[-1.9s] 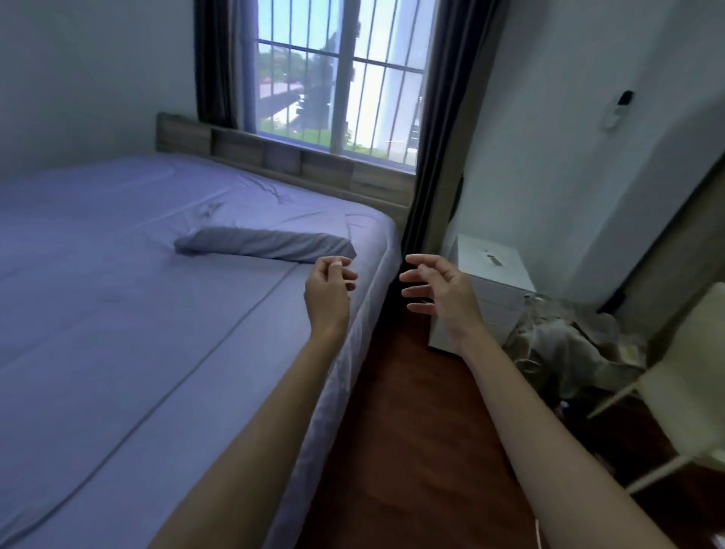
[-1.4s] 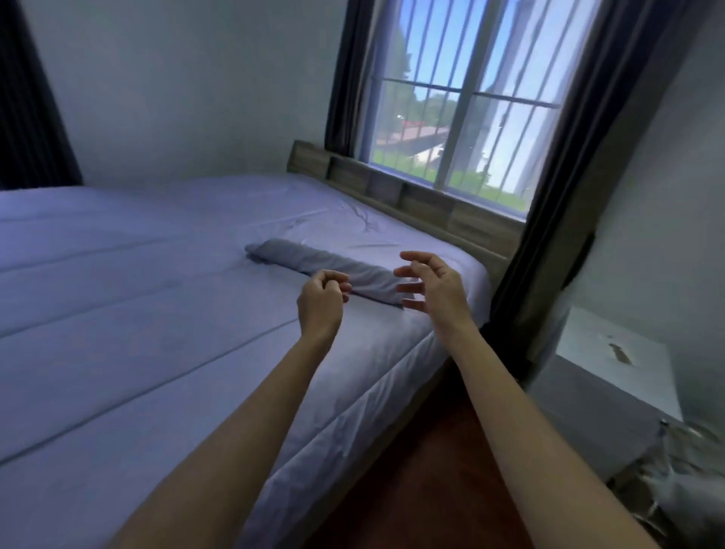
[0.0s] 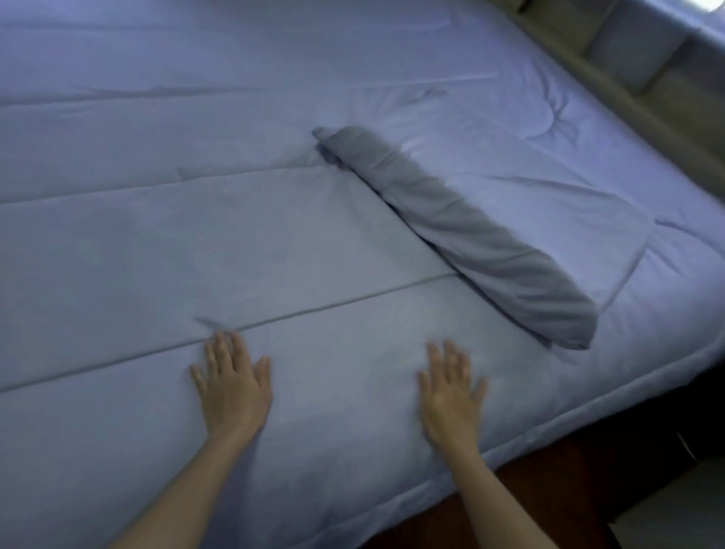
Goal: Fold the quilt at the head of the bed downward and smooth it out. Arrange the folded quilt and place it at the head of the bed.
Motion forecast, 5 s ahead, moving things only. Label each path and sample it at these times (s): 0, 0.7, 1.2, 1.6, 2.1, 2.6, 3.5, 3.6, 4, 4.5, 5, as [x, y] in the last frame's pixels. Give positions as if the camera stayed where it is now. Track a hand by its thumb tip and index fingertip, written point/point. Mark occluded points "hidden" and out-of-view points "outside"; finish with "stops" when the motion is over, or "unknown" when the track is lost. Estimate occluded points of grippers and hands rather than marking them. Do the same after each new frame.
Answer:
lavender-gray pillow: [498, 215] [498, 215] [511, 214] [513, 271] [518, 272] [493, 276] [477, 260] [483, 261] [513, 267] [564, 251] outside
left hand: [273, 360]/[244, 341] [493, 307]/[457, 301] [557, 269]/[499, 271] [498, 345]/[460, 341] [478, 277]/[450, 254] [503, 268]/[492, 238] [429, 171]/[388, 152] [424, 174]/[375, 167] [427, 227]/[391, 250] [465, 241]/[419, 269] [638, 151]/[614, 177]
right hand: [438, 374]/[446, 347] [596, 360]/[588, 328] [621, 214]/[620, 212] [622, 308]/[636, 324] [564, 394]/[523, 367] [507, 184]/[495, 169] [489, 155]/[488, 143] [504, 162]/[501, 159] [591, 252]/[577, 270] [646, 237]/[615, 229] outside

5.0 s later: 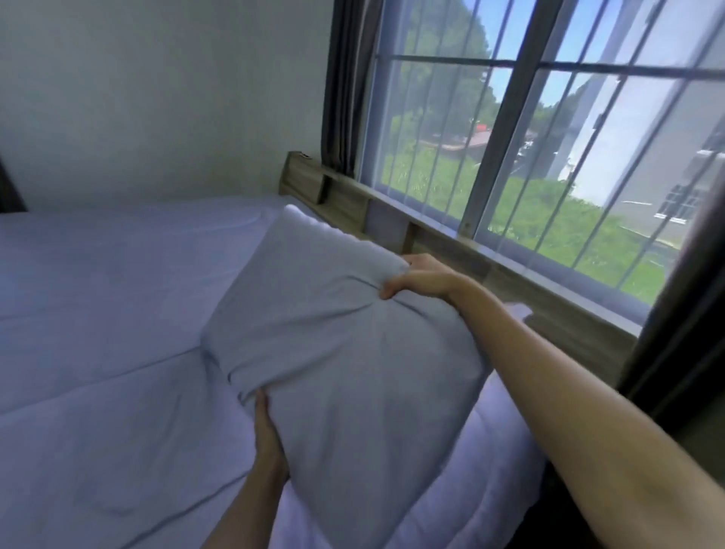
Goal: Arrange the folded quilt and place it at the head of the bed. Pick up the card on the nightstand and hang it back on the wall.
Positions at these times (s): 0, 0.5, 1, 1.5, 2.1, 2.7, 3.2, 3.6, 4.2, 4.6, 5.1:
lavender-gray pillow: [351, 357] [482, 246] [456, 273] [460, 270] [460, 270] [460, 270] hidden hidden hidden hidden hidden
left hand: [272, 373]/[295, 382] [400, 278]/[405, 283] [408, 323]/[405, 325] [354, 383]/[331, 376] [463, 429]/[446, 412] outside outside outside outside outside outside
right hand: [385, 288]/[390, 276] [479, 211]/[477, 203] [465, 259]/[467, 240] [413, 297]/[415, 274] [517, 436]/[518, 416] outside outside outside outside outside outside

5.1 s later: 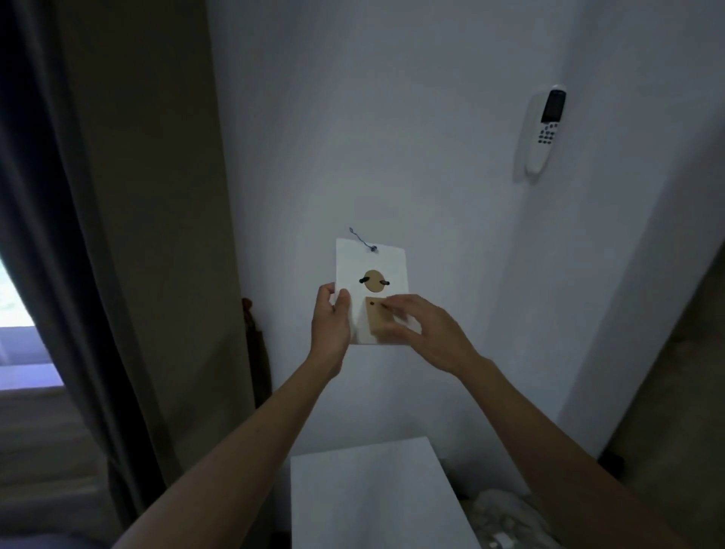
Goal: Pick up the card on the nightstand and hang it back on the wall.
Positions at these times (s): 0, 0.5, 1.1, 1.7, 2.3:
white picture card with cartoon girl and stand: [373, 292] [400, 346] [415, 367] [384, 465] [382, 520]
left hand: [342, 290]/[347, 288] [422, 372]/[416, 354] [389, 367]/[388, 348] [357, 481]/[352, 447] [357, 540]/[345, 503]
right hand: [387, 318]/[383, 300] [426, 325]/[424, 305] [451, 336]/[450, 316] [404, 468]/[400, 427] [403, 525]/[400, 478]

